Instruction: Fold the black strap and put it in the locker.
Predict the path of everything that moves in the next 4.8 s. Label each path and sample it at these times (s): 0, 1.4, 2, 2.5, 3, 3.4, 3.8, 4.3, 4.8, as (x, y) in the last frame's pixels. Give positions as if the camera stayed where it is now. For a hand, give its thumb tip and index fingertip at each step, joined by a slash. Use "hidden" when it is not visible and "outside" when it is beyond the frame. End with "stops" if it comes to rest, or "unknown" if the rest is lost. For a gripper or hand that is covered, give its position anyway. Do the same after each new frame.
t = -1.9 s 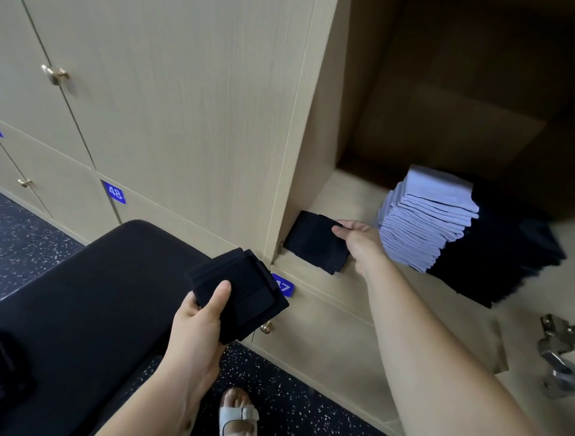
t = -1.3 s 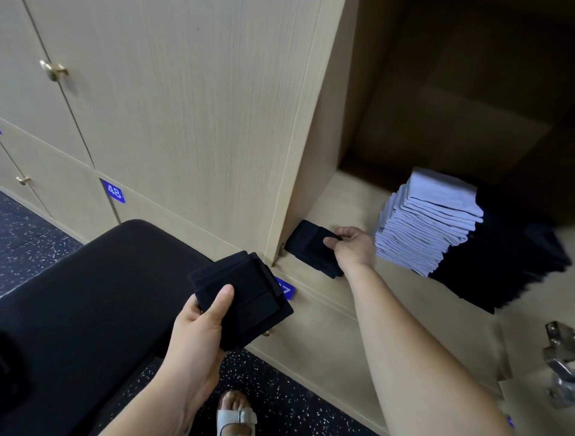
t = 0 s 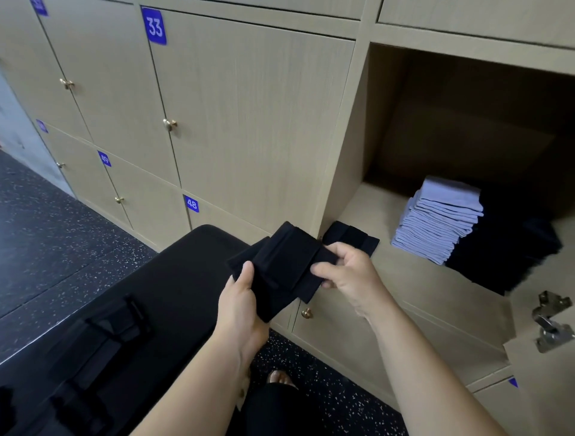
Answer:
black folded strap: (295, 261) (347, 239) (350, 238) (350, 238) hidden hidden hidden hidden hidden
black folded strap: hidden (284, 269) (292, 274) (290, 267) (345, 236) (352, 233) (348, 238) (342, 230) hidden
black folded strap: hidden hidden hidden hidden (298, 260) (292, 266) (295, 265) (302, 260) (332, 284)
left hand: (252, 261)/(263, 256) (284, 257)/(279, 251) (279, 260)/(284, 253) (269, 249)/(280, 246) (288, 253)/(292, 243) (292, 263)/(289, 250) (295, 264)/(290, 250) (301, 258)/(295, 245) (325, 272)/(323, 264)
right hand: (312, 268)/(312, 260) (359, 234)/(368, 232) (313, 259)/(308, 266) (302, 269)/(319, 281) (359, 238)/(358, 237) (362, 224)/(365, 223) (357, 228)/(365, 228) (345, 233)/(345, 240) (341, 265)/(341, 266)

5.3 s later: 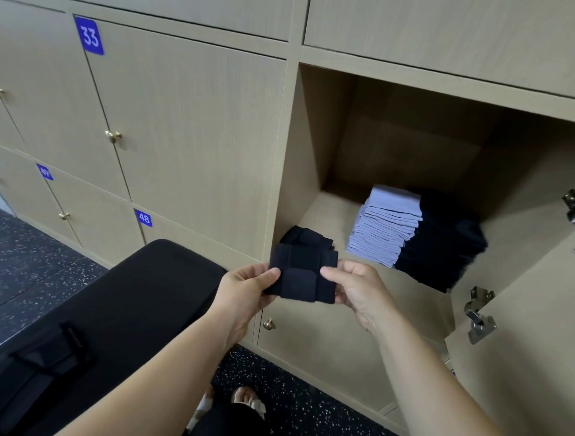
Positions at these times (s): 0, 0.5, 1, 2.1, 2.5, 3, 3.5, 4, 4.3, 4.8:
black folded strap: (303, 273) (314, 232) (307, 241) stops
left hand: (277, 272)/(281, 271) (241, 276)/(239, 269) (238, 281)/(236, 273) outside outside outside outside outside outside outside
right hand: (321, 271)/(322, 274) (326, 232)/(332, 234) (318, 239)/(329, 246) (106, 352)/(133, 298) outside/(31, 412) outside outside outside outside (15, 391)/(17, 357)

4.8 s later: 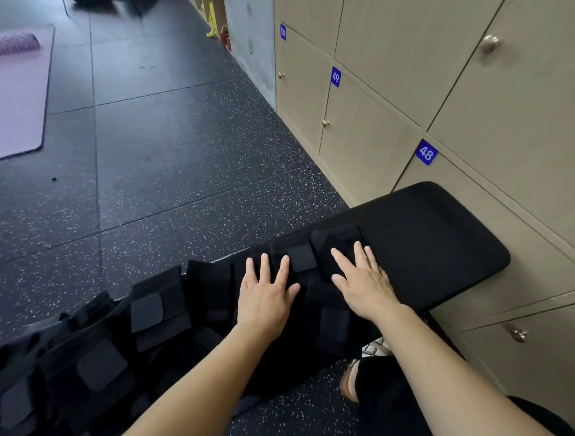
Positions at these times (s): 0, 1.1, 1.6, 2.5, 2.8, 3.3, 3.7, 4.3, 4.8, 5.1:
black folded strap: (337, 243) (355, 234) (365, 234) (444, 242) (543, 288) outside outside outside outside outside
left hand: (297, 282)/(284, 252) (317, 249)/(289, 228) (310, 241)/(303, 234) (423, 253)/(444, 250) outside/(547, 298) outside outside outside outside outside
right hand: (336, 272)/(335, 245) (346, 250)/(376, 229) (377, 237)/(394, 225) (476, 251)/(483, 247) outside outside outside outside outside outside

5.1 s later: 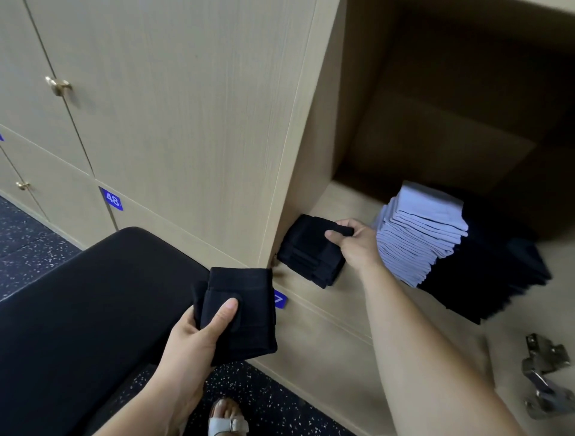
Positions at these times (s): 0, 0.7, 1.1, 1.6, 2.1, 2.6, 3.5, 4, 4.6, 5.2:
black folded strap: (240, 310) (240, 310) (238, 360) (241, 417) (270, 331) (322, 285) (321, 239) stops
black folded strap: hidden hidden hidden hidden outside (246, 359) (251, 315) (246, 317) (251, 409) (299, 381)
left hand: (238, 304)/(237, 302) (238, 303)/(236, 296) (236, 354)/(232, 339) (236, 410)/(238, 383) (217, 380)/(232, 360) (219, 326)/(218, 309) (227, 302)/(226, 293) (219, 302)/(214, 289) (218, 365)/(212, 338) (218, 351)/(223, 336)
right hand: (325, 232)/(331, 226) (334, 242)/(338, 233) (260, 342)/(281, 283) (246, 366)/(253, 350) (318, 312)/(331, 308) (345, 298)/(346, 291) (334, 238)/(338, 239) (287, 275)/(291, 274) (257, 376)/(289, 296) (318, 340)/(325, 340)

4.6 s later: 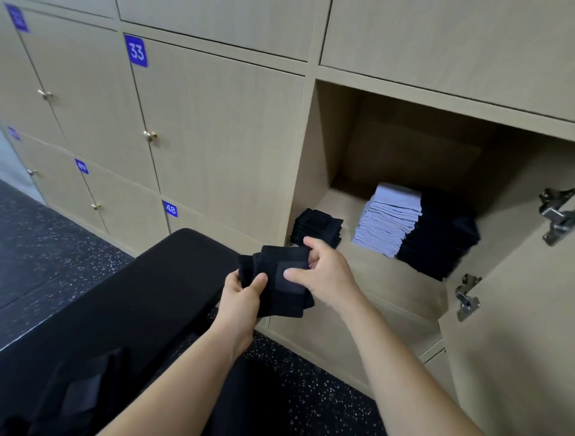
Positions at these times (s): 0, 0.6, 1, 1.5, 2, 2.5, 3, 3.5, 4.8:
black folded strap: (283, 280) (305, 273) (334, 219) (323, 217) (319, 224) (320, 219) (320, 219) hidden hidden
black folded strap: hidden (268, 267) (269, 269) (271, 262) (269, 261) (271, 253) (309, 250) (339, 218) (320, 220)
left hand: (264, 273)/(258, 265) (263, 270)/(264, 264) (255, 261)/(255, 257) (258, 254)/(258, 252) (255, 253)/(255, 250) (257, 250)/(251, 246) (263, 258)/(257, 251) (268, 252)/(262, 245) (268, 256)/(263, 248)
right hand: (284, 271)/(298, 241) (315, 260)/(320, 265) (343, 227)/(348, 227) (328, 220)/(335, 220) (329, 222)/(343, 224) (286, 260)/(288, 278) (327, 259)/(331, 259) (353, 215)/(353, 214) (334, 221)/(341, 205)

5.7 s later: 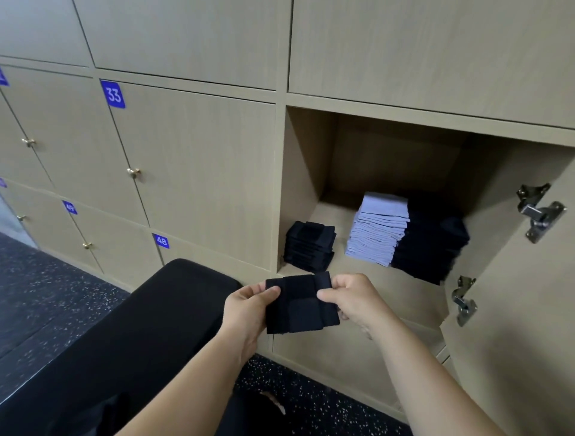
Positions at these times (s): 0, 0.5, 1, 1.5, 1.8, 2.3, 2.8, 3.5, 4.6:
black folded strap: (301, 303) (317, 246) (317, 223) (312, 234) stops
black folded strap: outside outside outside outside outside outside outside outside (172, 308)
left hand: (278, 293)/(282, 292) (293, 254)/(289, 239) (298, 260)/(292, 239) (302, 266)/(296, 245) (304, 267)/(297, 245) (265, 294)/(255, 272) outside outside (156, 314)/(151, 299)
right hand: (319, 295)/(326, 299) (334, 243)/(340, 252) (329, 217)/(330, 218) (325, 224)/(330, 227) (327, 229)/(338, 224) (289, 267)/(293, 252) (114, 396)/(128, 363) outside/(102, 415) (177, 314)/(182, 313)

